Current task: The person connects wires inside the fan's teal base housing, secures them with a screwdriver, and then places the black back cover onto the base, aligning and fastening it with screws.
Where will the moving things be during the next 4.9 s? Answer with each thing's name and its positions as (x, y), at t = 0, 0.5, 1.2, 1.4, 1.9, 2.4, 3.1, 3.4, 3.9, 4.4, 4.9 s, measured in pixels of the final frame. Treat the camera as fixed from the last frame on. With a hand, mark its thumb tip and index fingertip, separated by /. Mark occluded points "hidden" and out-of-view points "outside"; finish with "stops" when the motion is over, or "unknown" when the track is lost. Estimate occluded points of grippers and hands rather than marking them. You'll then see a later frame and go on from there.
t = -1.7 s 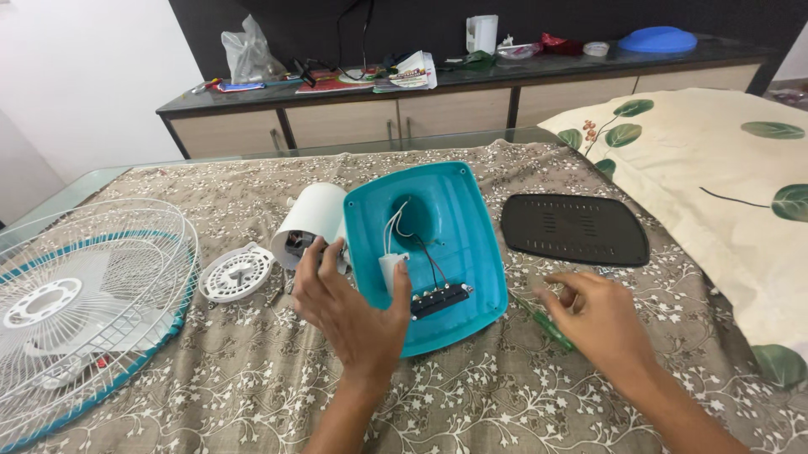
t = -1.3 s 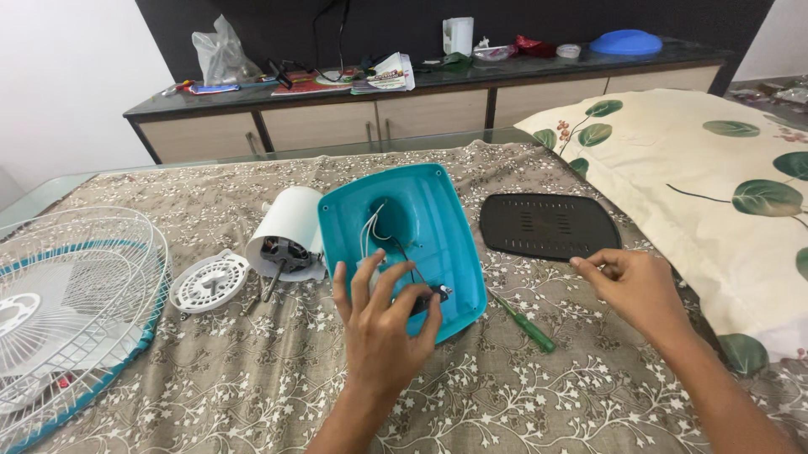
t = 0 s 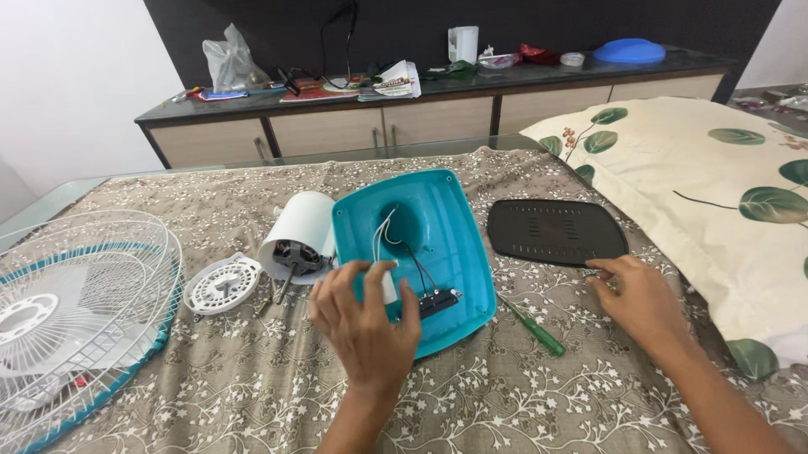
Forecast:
white cylindrical capacitor: (385, 284) (382, 281) (377, 279) (375, 279) (374, 279) (378, 281) (376, 280) (375, 278) (373, 274) stops
small metal screw: hidden hidden hidden hidden hidden hidden (422, 275) (408, 277) (412, 251) (411, 260) (410, 270)
left hand: (401, 282)/(386, 265) (391, 276)/(381, 258) (387, 272)/(384, 259) (387, 271)/(385, 259) (385, 271)/(381, 255) (391, 278)/(383, 255) (384, 279)/(373, 258) (372, 279)/(351, 253) (371, 276)/(349, 253) stops
right hand: (592, 285)/(590, 264) (560, 291)/(557, 271) (553, 289)/(550, 269) (506, 275)/(502, 257) (418, 259)/(416, 242) (435, 243)/(437, 238) (425, 275)/(423, 267) (419, 289)/(412, 281) (425, 255)/(418, 254) (426, 254)/(413, 253) (423, 276)/(410, 267)

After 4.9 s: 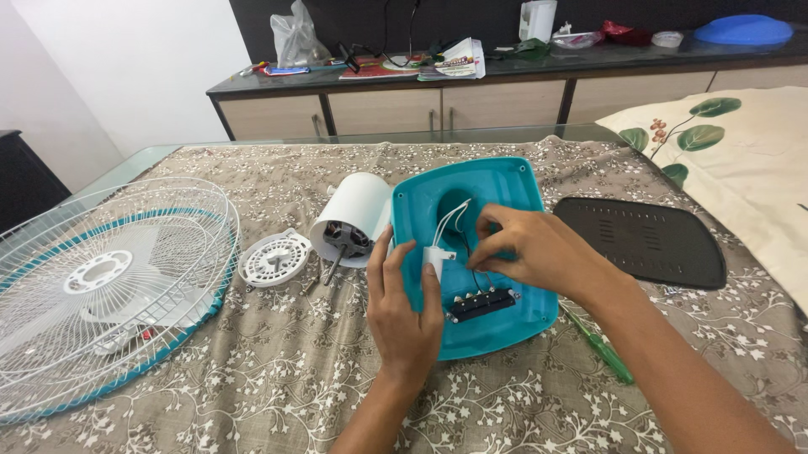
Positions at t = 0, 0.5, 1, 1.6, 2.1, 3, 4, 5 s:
small metal screw: (468, 267) (453, 257) (451, 259) (461, 268) (470, 275) (468, 258) hidden hidden
left hand: (426, 266)/(410, 243) (428, 268)/(409, 244) (441, 267)/(429, 240) (438, 266)/(429, 244) (438, 267)/(428, 245) (451, 273)/(441, 249) (440, 271)/(429, 249) (440, 271)/(429, 249)
right hand: (482, 276)/(468, 265) (472, 262)/(463, 257) (466, 267)/(459, 261) (471, 293)/(468, 287) (479, 284)/(470, 273) (487, 259)/(478, 255) (476, 295)/(467, 293) (474, 294)/(462, 293)

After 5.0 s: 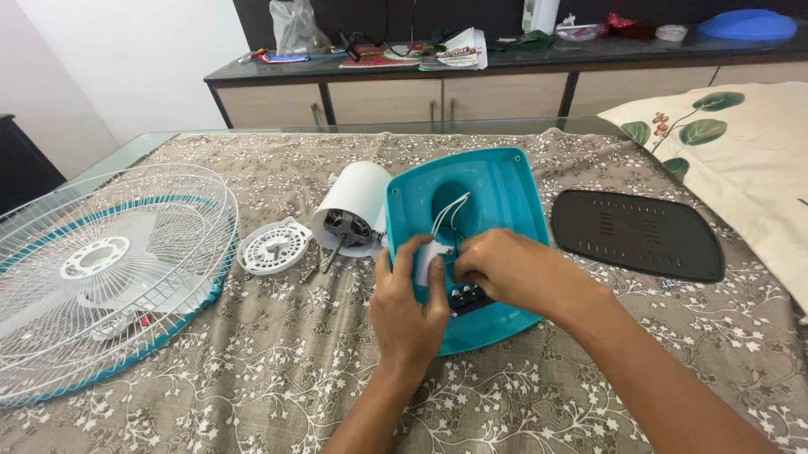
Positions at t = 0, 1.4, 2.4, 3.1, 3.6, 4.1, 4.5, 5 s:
right hand: (471, 283)/(459, 282) (473, 282)/(461, 283) (472, 282)/(461, 282) (473, 280)/(462, 282) (470, 285)/(463, 287) (475, 288)/(466, 293) (477, 314)/(468, 297) (472, 301)/(468, 301)

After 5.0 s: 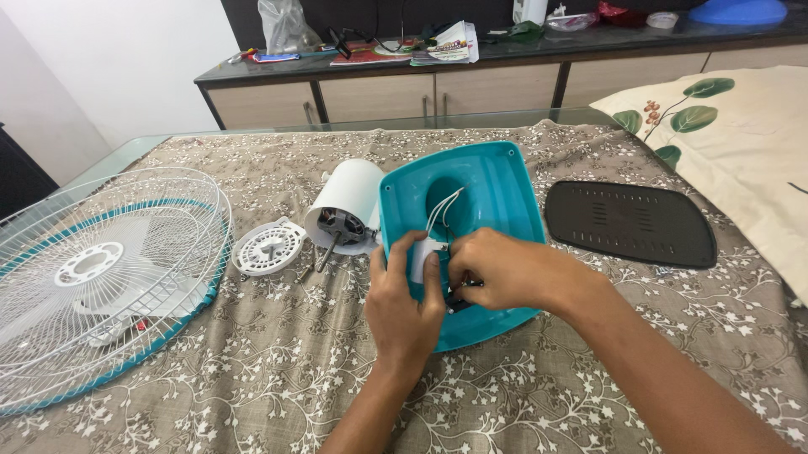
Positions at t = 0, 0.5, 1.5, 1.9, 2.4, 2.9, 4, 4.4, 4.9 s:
teal fan base housing: (462, 243) (462, 243) (462, 243) (464, 243) (464, 243) (462, 244) (460, 251) (465, 252) (485, 244)
left hand: (433, 256)/(420, 234) (431, 255)/(418, 233) (433, 255)/(420, 233) (433, 257)/(420, 234) (433, 255)/(420, 233) (431, 256)/(420, 234) (387, 253)/(403, 240) (391, 256)/(410, 241) (417, 259)/(426, 241)
right hand: (466, 295)/(462, 295) (459, 282)/(457, 284) (467, 286)/(458, 287) (467, 285)/(461, 288) (469, 290)/(463, 291) (476, 285)/(445, 275) (474, 239)/(508, 171) (501, 328)/(543, 236) (473, 340)/(506, 246)

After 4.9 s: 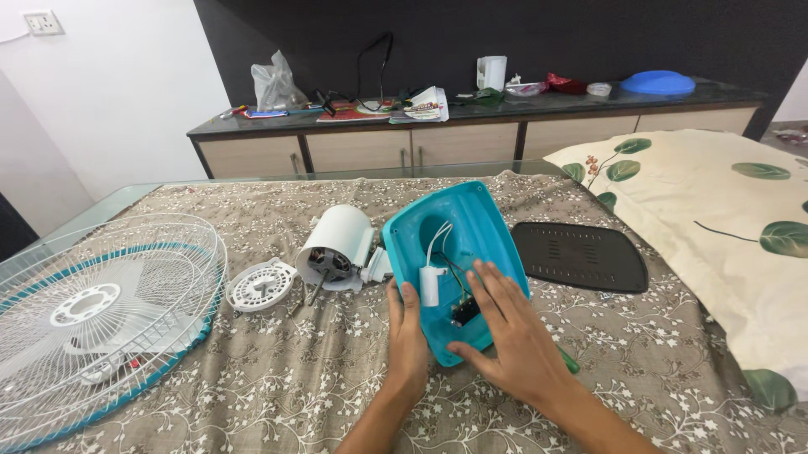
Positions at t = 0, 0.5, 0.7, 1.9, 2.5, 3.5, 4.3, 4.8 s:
black vented base cover: (578, 257) (578, 257) (578, 257) (578, 257) (578, 257) (577, 262) (597, 249) (500, 281)
left hand: (401, 283)/(408, 270) (406, 287)/(407, 270) (402, 288)/(404, 270) (410, 285)/(406, 268) (402, 283)/(404, 271) (383, 282)/(364, 258) (436, 296)/(419, 269) (436, 297)/(420, 265)
right hand: (449, 350)/(472, 269) (407, 291)/(438, 230) (392, 272)/(424, 229) (452, 318)/(464, 243) (599, 298)/(594, 281) (570, 294)/(578, 262) (673, 276)/(681, 275) (563, 294)/(565, 268)

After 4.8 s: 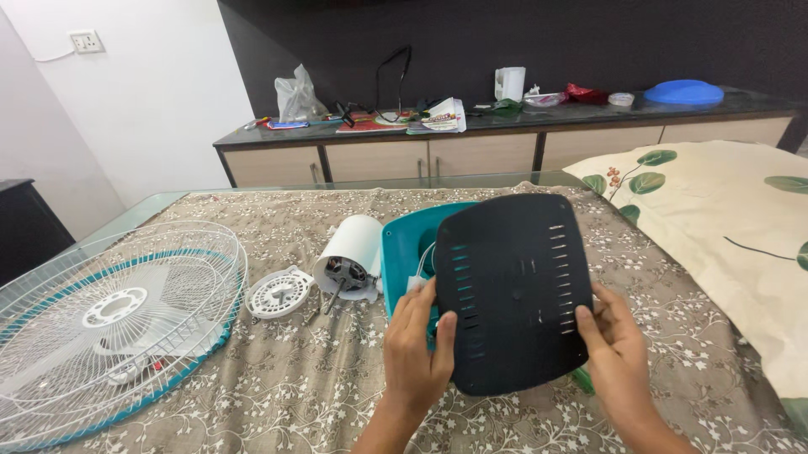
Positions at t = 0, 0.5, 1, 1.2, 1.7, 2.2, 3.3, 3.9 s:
teal fan base housing: (423, 259) (423, 259) (408, 253) (402, 250) (388, 245) stops
black vented base cover: (514, 294) (462, 279) (454, 285) (458, 286) (459, 284) (455, 286) (462, 281) (462, 283)
left hand: (449, 308)/(433, 276) (399, 291)/(383, 262) (392, 294)/(378, 266) (399, 298)/(382, 270) (399, 295)/(386, 267) (399, 295)/(383, 264) (405, 297)/(385, 263) (406, 298)/(386, 259)
right hand: (579, 308)/(581, 282) (518, 297)/(531, 261) (501, 310)/(524, 276) (504, 306)/(527, 273) (508, 307)/(527, 268) (503, 308)/(519, 268) (509, 304)/(529, 269) (511, 307)/(528, 267)

